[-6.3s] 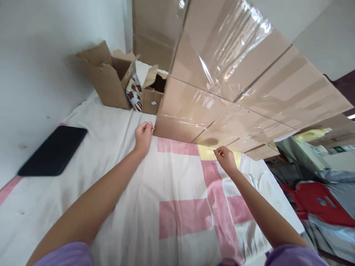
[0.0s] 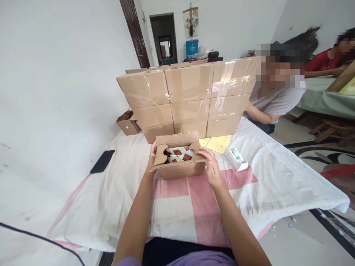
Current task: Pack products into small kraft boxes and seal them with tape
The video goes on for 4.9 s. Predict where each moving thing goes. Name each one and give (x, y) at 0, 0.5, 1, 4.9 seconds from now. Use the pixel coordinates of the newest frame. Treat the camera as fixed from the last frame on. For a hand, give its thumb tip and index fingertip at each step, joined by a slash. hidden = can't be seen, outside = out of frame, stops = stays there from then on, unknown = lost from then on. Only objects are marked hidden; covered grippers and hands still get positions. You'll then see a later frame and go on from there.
left hand: (155, 152)/(160, 142) (157, 151)/(160, 151) (167, 158)/(169, 154) unknown
right hand: (209, 160)/(196, 154) (201, 154)/(202, 140) (202, 153)/(195, 153) unknown

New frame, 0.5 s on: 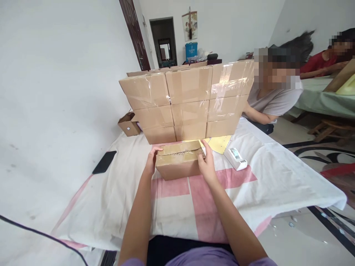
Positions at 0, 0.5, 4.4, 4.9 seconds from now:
left hand: (158, 152)/(161, 152) (167, 158)/(169, 154) unknown
right hand: (201, 154)/(201, 141) (202, 152)/(195, 153) unknown

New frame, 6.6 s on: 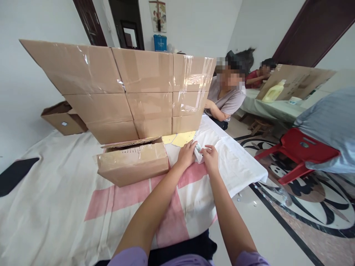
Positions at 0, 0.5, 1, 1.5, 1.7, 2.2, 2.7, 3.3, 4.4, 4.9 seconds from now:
left hand: (193, 152)/(197, 142) (202, 162)/(200, 142) (204, 163)/(200, 146) (204, 164)/(202, 147) (204, 164)/(203, 148) (203, 163)/(208, 158) (202, 162)/(208, 159) (202, 162)/(208, 159) (202, 162)/(206, 161) (203, 161)/(206, 162)
right hand: (202, 148)/(205, 147) (204, 152)/(207, 149) (207, 153)/(212, 151) (208, 157)/(214, 156) stops

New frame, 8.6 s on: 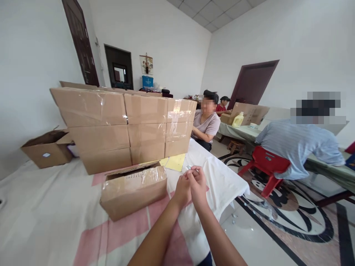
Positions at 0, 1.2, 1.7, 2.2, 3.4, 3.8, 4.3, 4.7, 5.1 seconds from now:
small kraft cardboard box: (134, 191) (141, 192) (145, 186) (143, 189) (133, 193) (133, 195) (135, 195) (137, 193) (136, 197)
left hand: (196, 184)/(200, 179) (139, 188)/(138, 190) (146, 169)/(139, 177) (150, 172)/(140, 179) (145, 175)/(138, 178) (145, 177)/(135, 181) (146, 177)/(135, 181) unknown
right hand: (189, 171)/(193, 171) (156, 176)/(152, 160) (153, 178)/(148, 163) (155, 176)/(146, 163) (154, 173)/(149, 176) (153, 174)/(148, 176) (155, 173)/(152, 177) stops

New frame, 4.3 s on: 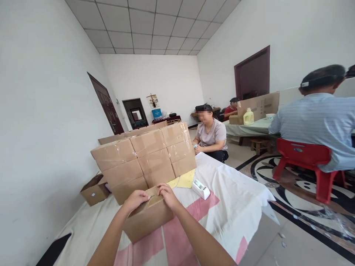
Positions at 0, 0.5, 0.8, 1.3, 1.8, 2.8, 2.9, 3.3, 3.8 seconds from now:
small kraft cardboard box: (149, 215) (150, 214) (150, 217) (147, 216) (148, 215) (149, 208) (148, 207) (149, 207) (152, 205)

